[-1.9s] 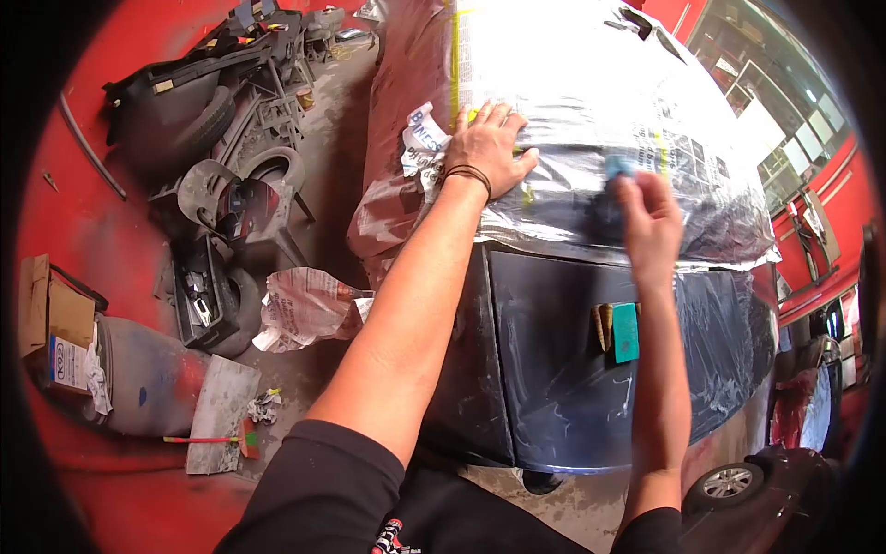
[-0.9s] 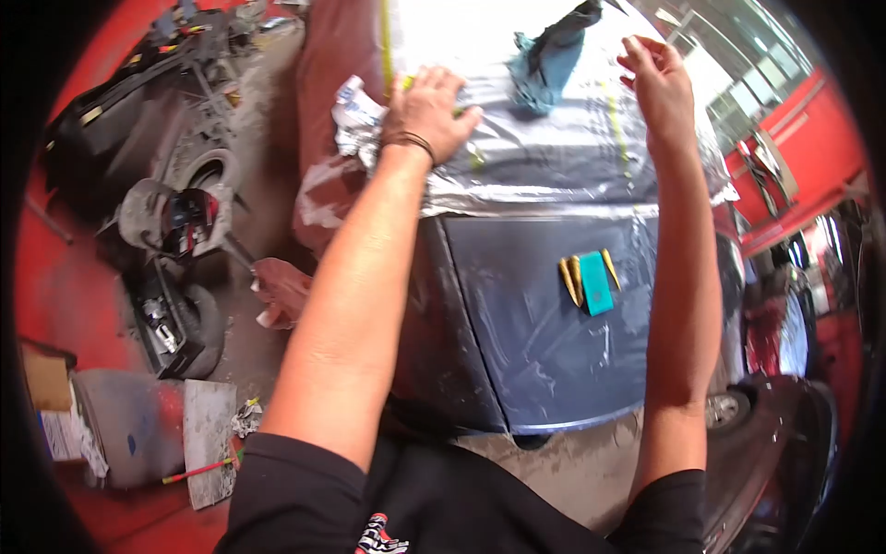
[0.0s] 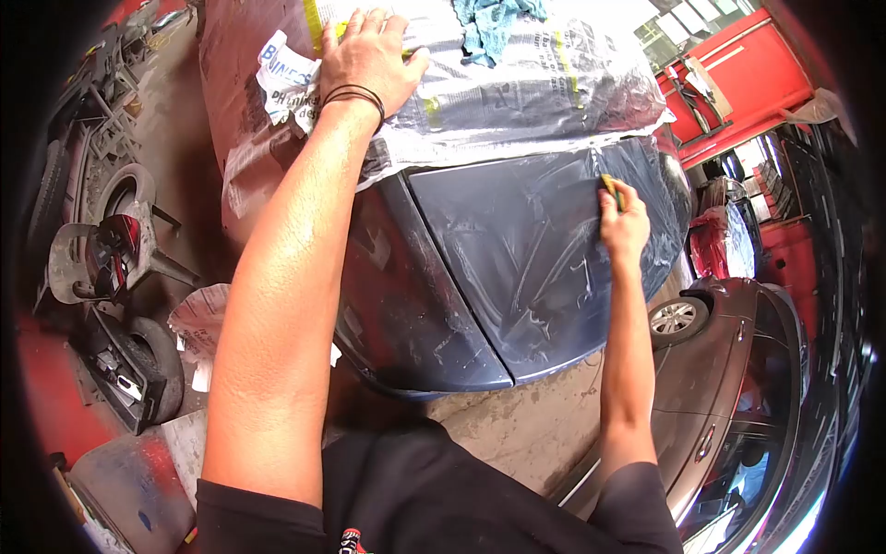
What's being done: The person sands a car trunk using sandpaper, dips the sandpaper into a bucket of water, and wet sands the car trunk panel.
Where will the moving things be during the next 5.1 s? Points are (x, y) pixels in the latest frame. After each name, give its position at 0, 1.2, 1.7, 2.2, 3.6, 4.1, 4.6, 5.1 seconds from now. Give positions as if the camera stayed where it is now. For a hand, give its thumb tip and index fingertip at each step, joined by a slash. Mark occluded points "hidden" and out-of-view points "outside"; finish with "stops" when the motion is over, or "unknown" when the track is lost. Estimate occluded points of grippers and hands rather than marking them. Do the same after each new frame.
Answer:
teal sanding block with sandpaper: (611, 190) (606, 232) (650, 239) (676, 234) hidden hidden hidden (553, 332)
right hand: (602, 193)/(612, 185) (609, 245)/(617, 234) (649, 248)/(657, 240) (670, 237)/(675, 235) unknown

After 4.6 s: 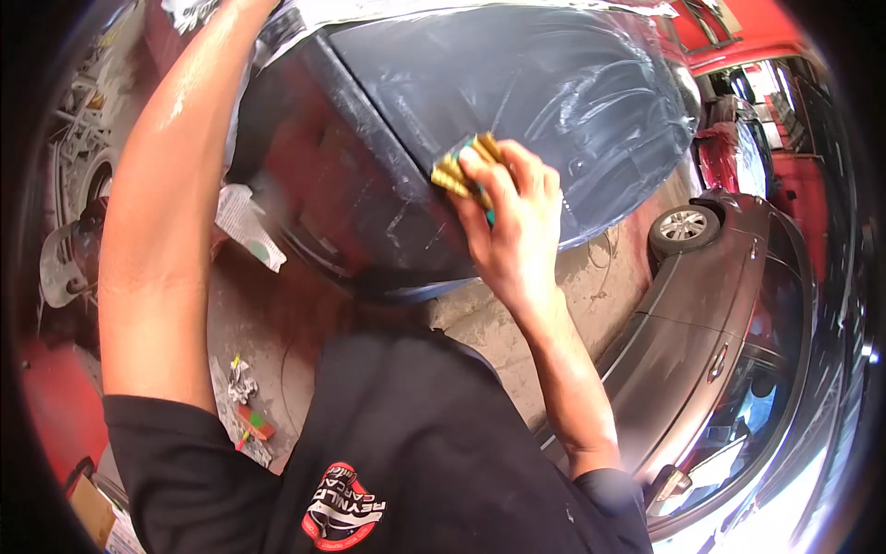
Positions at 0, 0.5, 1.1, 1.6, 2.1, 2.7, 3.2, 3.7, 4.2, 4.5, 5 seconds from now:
teal sanding block with sandpaper: hidden (546, 207) (550, 231) (549, 222) (614, 195) (674, 138) (672, 144) (680, 174) (673, 177) (697, 150) (694, 150)

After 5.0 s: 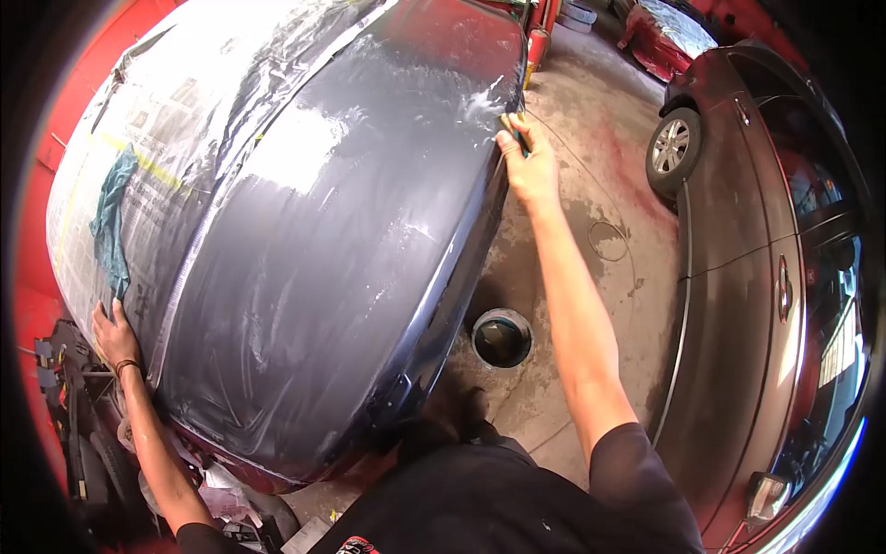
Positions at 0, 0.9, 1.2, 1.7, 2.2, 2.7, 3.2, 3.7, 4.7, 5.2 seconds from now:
teal sanding block with sandpaper: (512, 130) (447, 304) (382, 411) (345, 456) (339, 469) (341, 460) (313, 484) (350, 450) (394, 399) (286, 410)
right hand: (497, 147)/(506, 133) (438, 330)/(442, 304) (382, 413)/(380, 393) (350, 458)/(334, 455) (341, 469)/(327, 469) (344, 465)/(328, 464) (326, 485)/(300, 489) (349, 449)/(342, 449) (381, 402)/(394, 380) (292, 426)/(281, 399)

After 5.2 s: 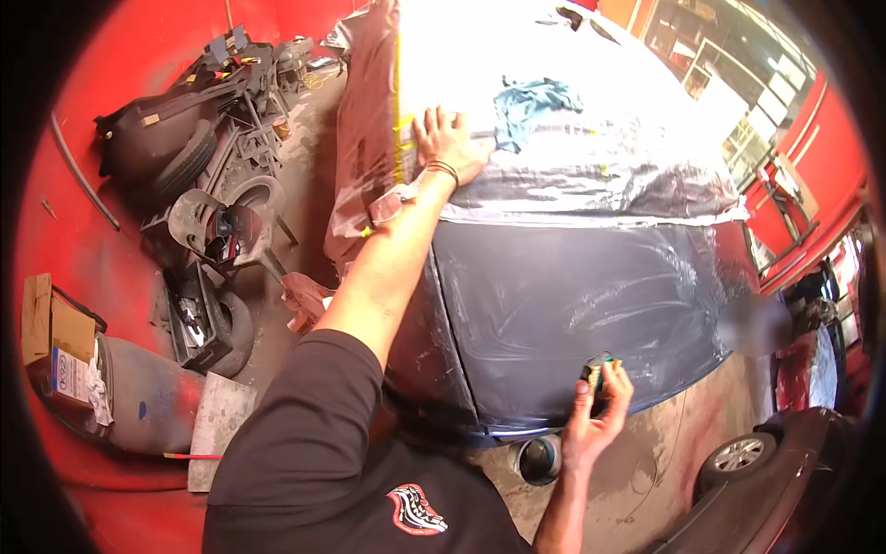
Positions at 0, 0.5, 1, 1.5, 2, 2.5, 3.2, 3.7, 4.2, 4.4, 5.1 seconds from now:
teal sanding block with sandpaper: (598, 374) (578, 373) (580, 371) (580, 370) (579, 368) (579, 366) (589, 369) (653, 408) (701, 384) (700, 386) (693, 391)
sheet of masking newspaper: (305, 301) (305, 301) (305, 301) (273, 338) (301, 348) (352, 408) stops
left hand: (489, 142)/(454, 107) (389, 178)/(375, 174) (367, 238)/(365, 247) (358, 261)/(358, 261) (240, 387)/(238, 388) (335, 315)/(331, 300) (353, 404)/(343, 409) (545, 278)/(550, 277) (575, 193)/(573, 171) stops
right hand: (582, 383)/(607, 367) (565, 374)/(589, 359) (565, 371)/(586, 357) (568, 368)/(587, 353) (565, 369)/(585, 354) (562, 369)/(586, 357) (573, 378)/(599, 367) (633, 409)/(653, 407) (686, 387)/(701, 383) stops

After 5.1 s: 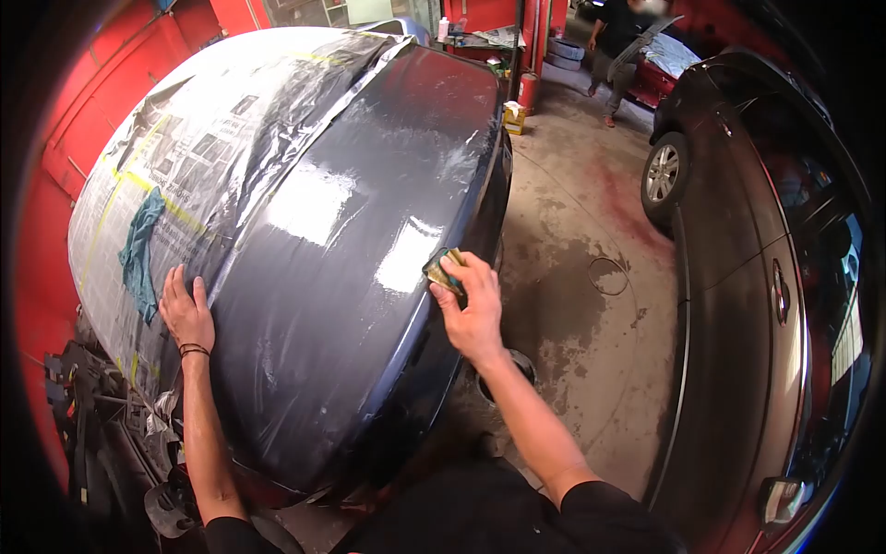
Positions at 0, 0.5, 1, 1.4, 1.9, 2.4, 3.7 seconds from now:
teal sanding block with sandpaper: (446, 271) (449, 249) (423, 299) (453, 262) (411, 356) (343, 467) (395, 401)
right hand: (437, 279)/(447, 255) (445, 254)/(452, 233) (422, 307)/(427, 284) (435, 277)/(451, 253) (395, 373)/(409, 352) (335, 468)/(336, 462) (384, 404)/(401, 391)

